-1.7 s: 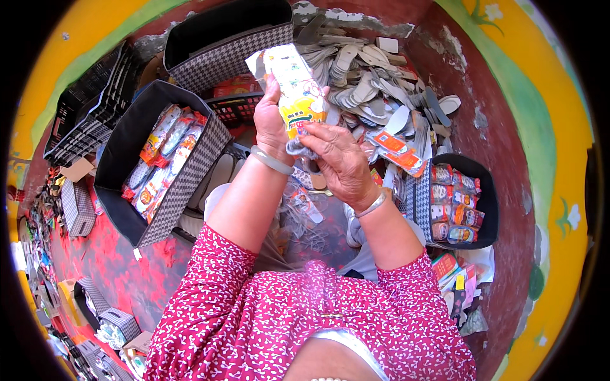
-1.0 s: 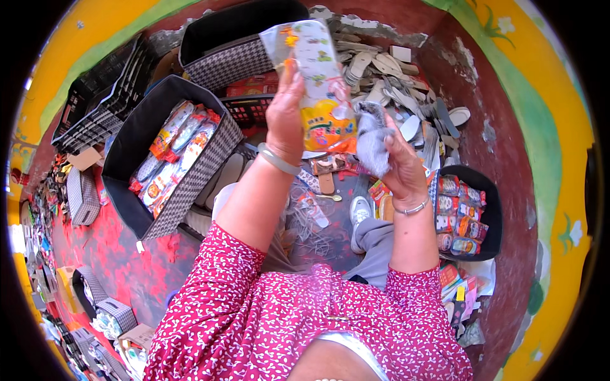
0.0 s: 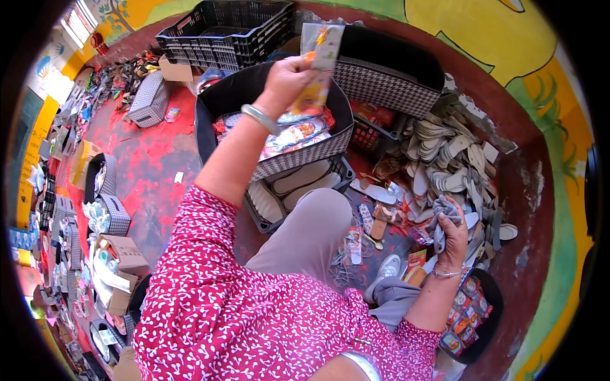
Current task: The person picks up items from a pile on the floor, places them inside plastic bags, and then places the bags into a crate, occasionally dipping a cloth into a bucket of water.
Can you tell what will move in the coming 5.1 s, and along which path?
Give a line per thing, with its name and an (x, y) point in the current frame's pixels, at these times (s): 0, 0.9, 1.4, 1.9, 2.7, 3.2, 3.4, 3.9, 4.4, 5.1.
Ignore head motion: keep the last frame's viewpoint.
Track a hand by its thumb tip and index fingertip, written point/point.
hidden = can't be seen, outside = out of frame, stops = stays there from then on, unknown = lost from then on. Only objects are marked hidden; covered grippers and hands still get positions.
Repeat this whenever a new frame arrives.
packaged insoles with orange and yellow label: (316, 69) (286, 102) stops
packaged insoles with orange and yellow label: (449, 235) (449, 235) (449, 235) (449, 235) (449, 235) (449, 235) (447, 235) (477, 210) (447, 191) (448, 229)
gray wiping cloth: (445, 217) (427, 216) (427, 218) (424, 213) (424, 243) (448, 252) (443, 250) (469, 245) (424, 242) (456, 193)
left hand: (319, 74)/(321, 71) (285, 113)/(287, 106) (286, 109)/(288, 106) (288, 112)/(300, 109) (378, 76)/(373, 74) (444, 201)/(438, 205) (451, 208)/(444, 213) (448, 195)/(442, 201) (441, 145)/(460, 158) (446, 191)/(458, 197)
right hand: (440, 214)/(446, 197) (425, 212)/(428, 199) (425, 214)/(428, 202) (421, 217)/(423, 203) (433, 228)/(433, 225) (453, 241)/(452, 247) (453, 246)/(451, 250) (472, 230)/(467, 231) (441, 217)/(431, 213) (452, 206)/(462, 189)

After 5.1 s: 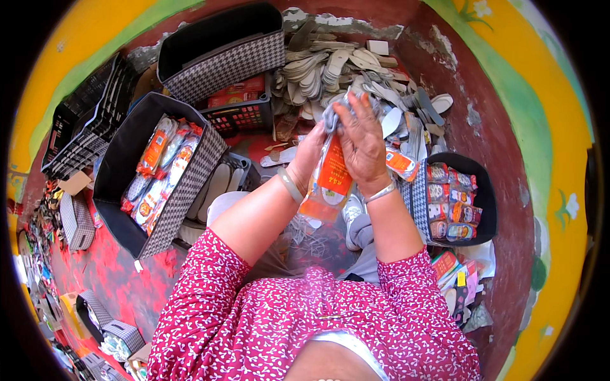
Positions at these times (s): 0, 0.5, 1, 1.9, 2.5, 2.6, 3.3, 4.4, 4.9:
packaged insoles with orange and yellow label: (334, 164) (317, 130) (335, 148) (341, 148) (339, 156) (348, 159) (334, 150) (364, 151) (342, 132)
gray wiping cloth: (335, 114) (295, 148) (336, 117) (339, 112) (338, 109) (351, 100) (331, 112) (397, 112) (380, 97)
left hand: (326, 118)/(347, 113) (294, 96)/(332, 97) (334, 126)/(351, 101) (327, 120)/(344, 101) (320, 115)/(340, 111) (328, 117)/(349, 115) (322, 106)/(335, 98) (352, 142)/(346, 111) (317, 102)/(360, 109)
right hand: (341, 128)/(337, 106) (312, 152)/(308, 124) (349, 123)/(357, 98) (353, 122)/(356, 98) (350, 117)/(355, 91) (361, 109)/(367, 84) (345, 125)/(339, 102) (384, 114)/(394, 104) (380, 106)/(385, 85)

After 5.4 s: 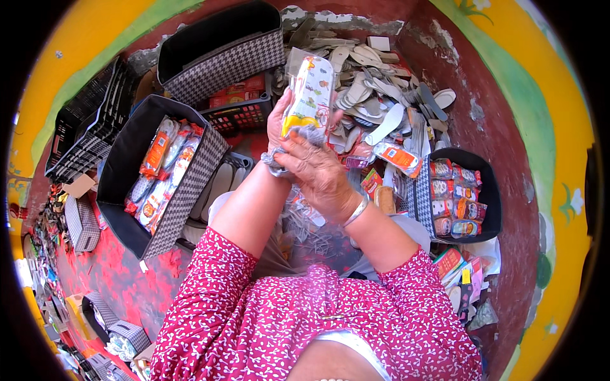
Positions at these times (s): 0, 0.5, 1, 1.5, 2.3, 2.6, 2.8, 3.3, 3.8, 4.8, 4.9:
packaged insoles with orange and yellow label: (307, 110) (340, 153) (351, 153) (333, 133) (298, 104) (320, 109) (313, 106) (360, 151) (356, 133) (339, 134) (334, 142)
gray wiping cloth: (284, 157) (346, 109) (365, 106) (335, 106) (318, 142) (371, 111) (376, 114) (399, 91) (392, 147) (315, 135) (342, 111)
left hand: (288, 88)/(319, 78) (346, 149)/(362, 116) (345, 166)/(370, 128) (324, 106)/(347, 107) (280, 87)/(302, 69) (308, 97)/(332, 77) (299, 89)/(327, 78) (354, 141)/(367, 120) (337, 108)/(354, 115) (305, 96)/(350, 96) (323, 107)/(356, 102)
right hand: (297, 170)/(281, 153) (360, 119)/(353, 101) (380, 113)/(372, 97) (348, 116)/(346, 97) (314, 144)/(317, 121) (371, 110)/(364, 101) (367, 124)/(374, 98) (400, 99)/(400, 83) (394, 107)/(389, 103) (333, 141)/(326, 117) (351, 122)/(349, 97)

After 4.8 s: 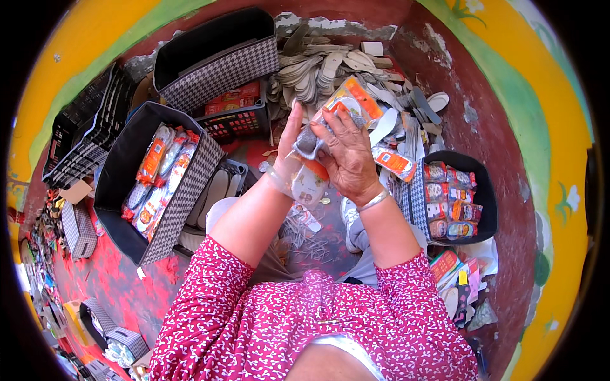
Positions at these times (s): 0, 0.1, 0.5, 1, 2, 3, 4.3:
packaged insoles with orange and yellow label: (332, 141) (326, 149) (327, 160) (330, 159) (314, 147) (287, 127) (215, 118)
gray wiping cloth: (308, 142) (334, 118) (314, 129) (373, 103) (322, 127) (289, 171) (318, 189)
left hand: (297, 104)/(341, 103) (315, 115)/(348, 108) (317, 152)/(337, 117) (324, 155)/(344, 117) (306, 135)/(319, 102) (261, 95)/(287, 86) (177, 110)/(192, 90)
right hand: (325, 148)/(318, 124) (343, 128)/(341, 104) (329, 136)/(326, 116) (369, 110)/(369, 106) (334, 143)/(324, 121) (297, 189)/(276, 174) (331, 155)/(321, 143)

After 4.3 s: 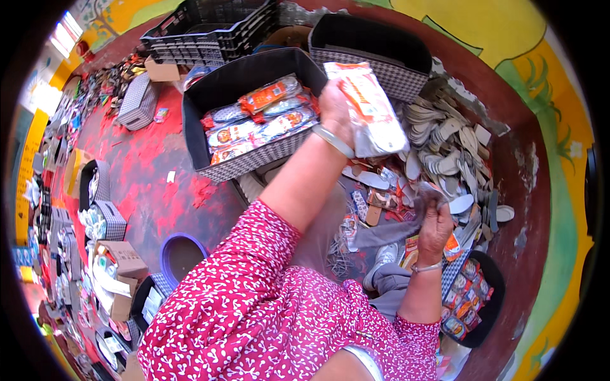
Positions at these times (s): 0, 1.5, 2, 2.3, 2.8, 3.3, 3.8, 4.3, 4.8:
packaged insoles with orange and yellow label: (365, 108) (278, 93) (272, 92) stops
gray wiping cloth: (405, 219) (398, 203) (371, 150) (238, 176) (170, 249) (192, 261) (197, 256) (179, 259) (172, 261)
left hand: (340, 77)/(361, 72) (261, 99)/(264, 103) (319, 173)/(337, 133) (195, 176)/(200, 165) (159, 242)/(162, 244) (200, 257)/(183, 256) (185, 256)/(186, 253) (169, 262)/(168, 258) (167, 259)/(165, 258)
right hand: (432, 201)/(430, 187) (402, 192)/(396, 186) (399, 143)/(383, 130) (330, 167)/(330, 154) (310, 180)/(303, 166) (346, 184)/(341, 170) (278, 169)/(270, 162) (266, 190)/(257, 186) (270, 191)/(262, 184)

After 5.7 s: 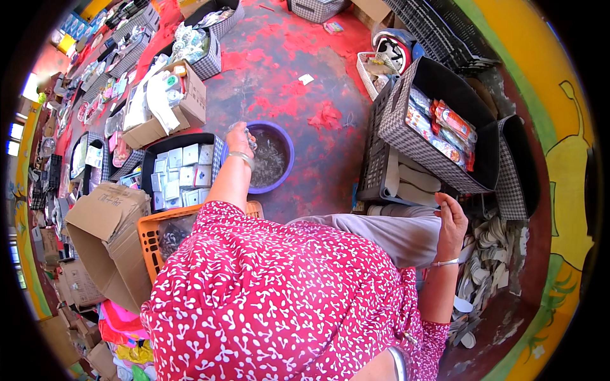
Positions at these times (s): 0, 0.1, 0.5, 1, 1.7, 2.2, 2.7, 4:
gray wiping cloth: (248, 139) (247, 142) (260, 158) (264, 159) (248, 143) (256, 132) (253, 140) (258, 140)
left hand: (243, 121)/(243, 126) (239, 121)/(242, 128) (229, 140)/(234, 152) (275, 169)/(264, 159) (245, 135)/(245, 133) (256, 120)/(255, 120) (251, 124)/(251, 130) (252, 125)/(255, 131)
right hand: (445, 203)/(441, 195) (444, 203)/(440, 195) (438, 205)/(435, 198) (425, 199)/(421, 194) (440, 203)/(436, 195) (451, 215)/(449, 206) (453, 216)/(450, 208) (456, 217)/(454, 209)

